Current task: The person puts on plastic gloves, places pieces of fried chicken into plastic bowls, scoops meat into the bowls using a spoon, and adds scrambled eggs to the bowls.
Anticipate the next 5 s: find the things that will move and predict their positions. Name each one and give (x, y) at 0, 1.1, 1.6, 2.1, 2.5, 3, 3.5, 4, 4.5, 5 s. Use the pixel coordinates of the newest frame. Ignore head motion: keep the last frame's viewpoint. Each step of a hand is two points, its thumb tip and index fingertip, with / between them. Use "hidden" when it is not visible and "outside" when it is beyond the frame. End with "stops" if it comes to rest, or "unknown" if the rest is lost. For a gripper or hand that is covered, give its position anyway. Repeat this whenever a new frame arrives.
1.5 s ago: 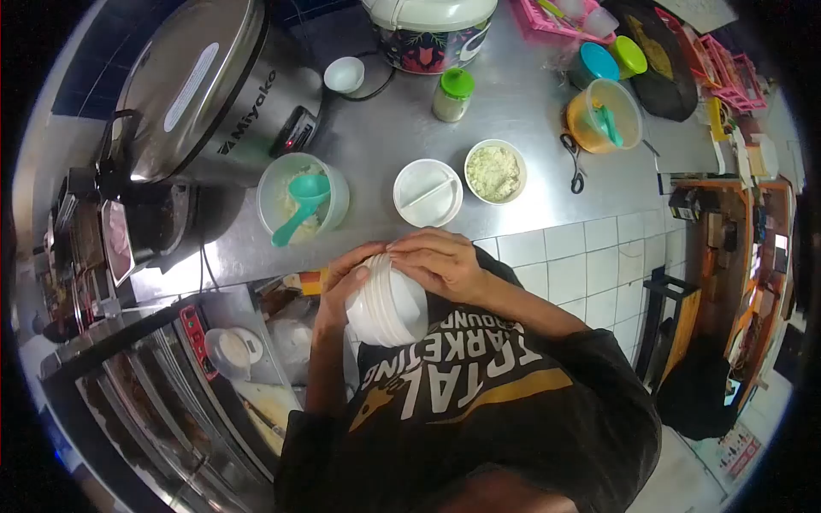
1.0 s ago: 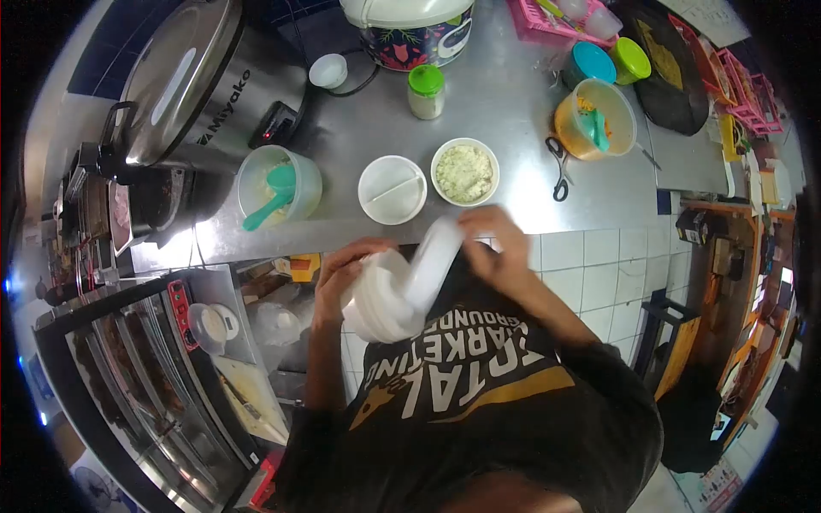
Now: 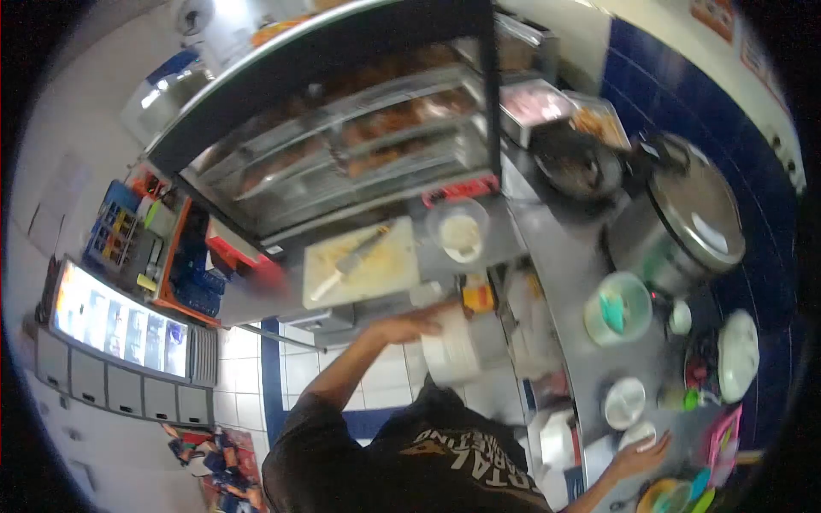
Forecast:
sliding glass display door: (276, 160) (258, 175) (287, 162) (344, 149) stops
left hand: (435, 335)/(466, 314) (229, 193)/(208, 187) (263, 172)/(234, 173) (275, 194)/(264, 176) (293, 230)/(294, 230) (338, 258)/(338, 257) (306, 266)/(307, 266) (309, 296)/(311, 294) (342, 319)/(347, 317) (402, 320)/(412, 313)
right hand: (654, 431)/(672, 430) (404, 251)/(404, 244) (361, 263)/(361, 257) (345, 277)/(346, 271) (346, 266)/(350, 263) (351, 259)/(347, 259) (326, 238)/(317, 245) (329, 284)/(326, 283) (383, 278)/(365, 269) (458, 274)/(436, 264)

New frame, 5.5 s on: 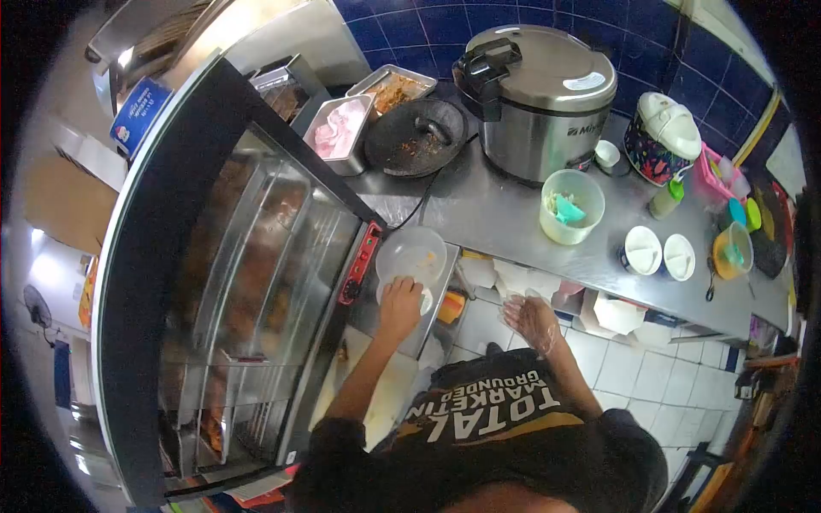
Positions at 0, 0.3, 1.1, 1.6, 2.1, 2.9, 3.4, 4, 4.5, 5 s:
clear plastic bowl: (412, 259) (403, 235) (397, 130) (404, 166) (390, 290) (387, 288) (389, 296) stops
metal tray of fried chicken: hidden hidden hidden hidden hidden hidden (177, 458) (187, 490) (211, 503) (213, 500)
left hand: (416, 297)/(417, 293) (418, 277)/(419, 272) (393, 143)/(396, 144) (393, 196)/(396, 195) (400, 330)/(400, 320) (400, 300)/(396, 297) (237, 433)/(242, 425) (208, 502)/(207, 494) outside outside
right hand: (528, 297)/(511, 299) (540, 287)/(526, 288) (573, 311)/(563, 310) (544, 293)/(534, 297) (433, 296)/(440, 290) (429, 301)/(442, 296) (453, 305)/(466, 299) (293, 434)/(292, 425) (217, 503)/(212, 497) (244, 510)/(239, 505)

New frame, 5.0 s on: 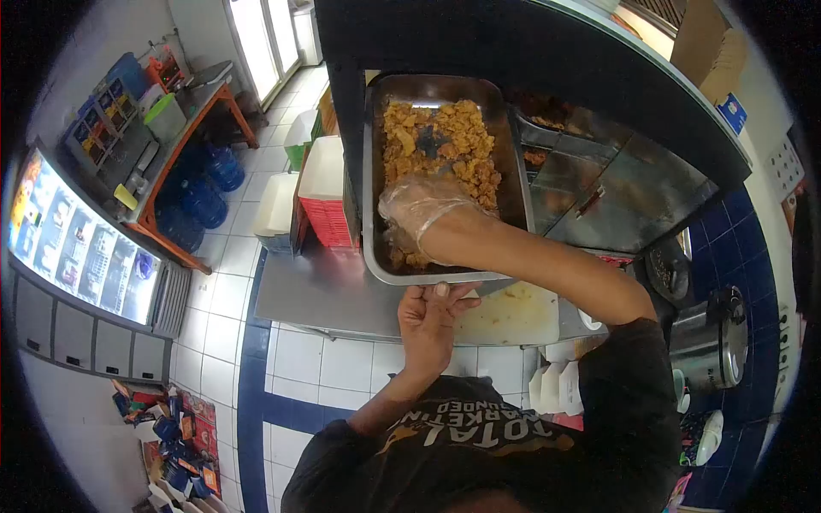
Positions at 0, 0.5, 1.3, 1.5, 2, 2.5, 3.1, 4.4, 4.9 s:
metal tray of fried chicken: (443, 177) (443, 180) (444, 186) (446, 186) (447, 189) (475, 204) (503, 212) (462, 196) (496, 211)
fried chicken piece: hidden hidden (468, 134) (469, 127) (477, 153) (572, 249) (607, 294) hidden (597, 291)
fried chicken piece: hidden hidden hidden hidden hidden hidden hidden (483, 173) (611, 292)
right hand: (402, 227)/(404, 216) (419, 140)/(425, 133) (470, 138)/(468, 120) (471, 129)/(470, 113) (476, 153)/(475, 137) (484, 190)/(476, 165) (605, 299)/(602, 293) (489, 180)/(486, 158) (606, 287)/(611, 290)

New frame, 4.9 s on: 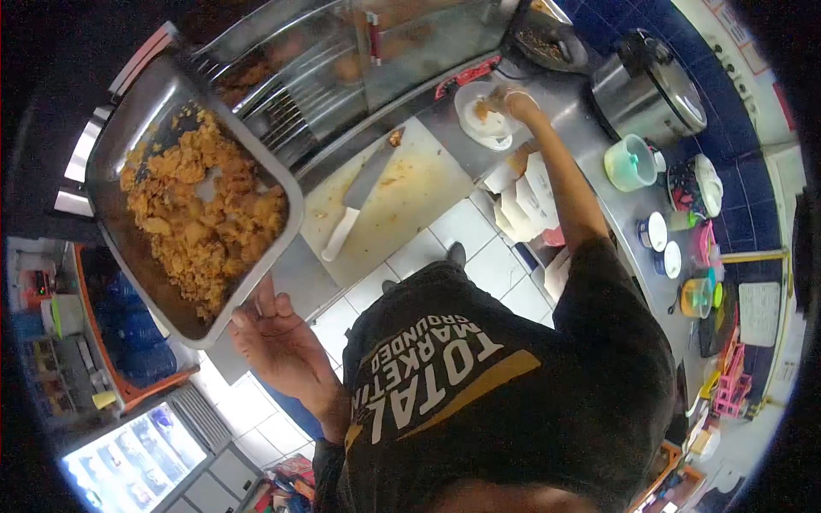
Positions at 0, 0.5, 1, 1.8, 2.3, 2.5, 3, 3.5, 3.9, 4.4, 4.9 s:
metal tray of fried chicken: (190, 203) (199, 208) (201, 225) (162, 225) (165, 219) (182, 206) (183, 186) (179, 181) (177, 164) (175, 128) hidden
fried chicken piece: (495, 103) (499, 126) (499, 126) (499, 126) (499, 126) (499, 126) (499, 126) (499, 126) hidden hidden hidden
fried chicken piece: hidden hidden hidden (170, 165) (153, 144) (276, 34) (492, 117) (492, 117) hidden hidden hidden
left hand: (239, 332)/(238, 289) (230, 321)/(229, 283) (238, 324)/(235, 286) (235, 320)/(232, 291) (239, 322)/(232, 293) (236, 324)/(233, 304) (222, 323)/(221, 295) (208, 313)/(197, 282) (189, 297)/(184, 262) (164, 278)/(161, 253) unknown
right hand: (485, 101)/(494, 101) (247, 71)/(249, 51) (176, 115)/(170, 92) (170, 147)/(184, 127) (145, 130)/(172, 133) (294, 7)/(290, 37) (507, 108)/(506, 103) (510, 95)/(512, 97) (474, 109)/(478, 112) (483, 104)/(485, 99) unknown

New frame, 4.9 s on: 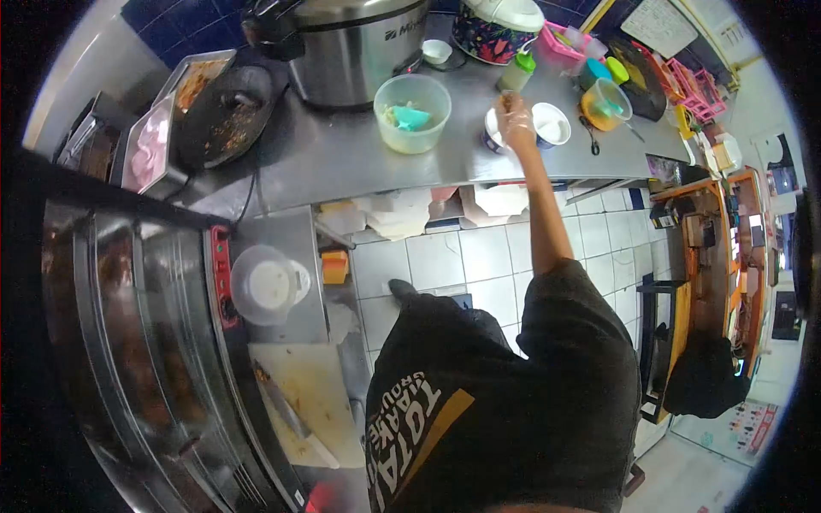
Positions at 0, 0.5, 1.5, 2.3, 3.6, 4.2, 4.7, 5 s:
fried chicken piece: hidden hidden hidden hidden (189, 411) (227, 340) (258, 294) (258, 294)
fried chicken piece: hidden hidden hidden hidden hidden hidden outside (228, 326)

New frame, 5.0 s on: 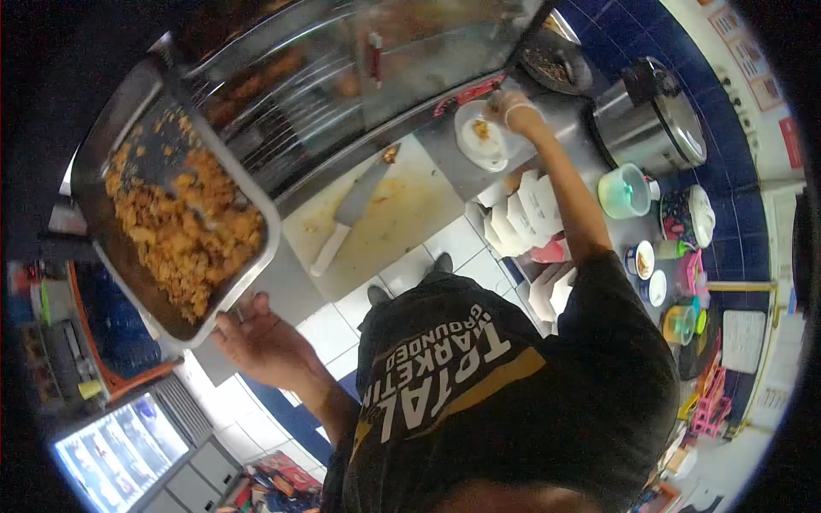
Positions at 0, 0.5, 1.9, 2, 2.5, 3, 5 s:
metal tray of fried chicken: (173, 208) (187, 206) (146, 236) (146, 234) (149, 232) (150, 232) hidden
fried chicken piece: (493, 108) (543, 147) hidden hidden hidden hidden hidden
left hand: (218, 322)/(212, 301) (221, 318)/(222, 286) (219, 325)/(212, 303) (222, 323)/(216, 301) (221, 324)/(217, 302) (218, 324)/(213, 300) (450, 103)/(429, 96)
right hand: (482, 115)/(495, 107) (457, 35)/(467, 13) (191, 234)/(181, 223) (196, 233)/(180, 220) (157, 207)/(156, 177) (154, 214)/(154, 185) (668, 293)/(670, 296)

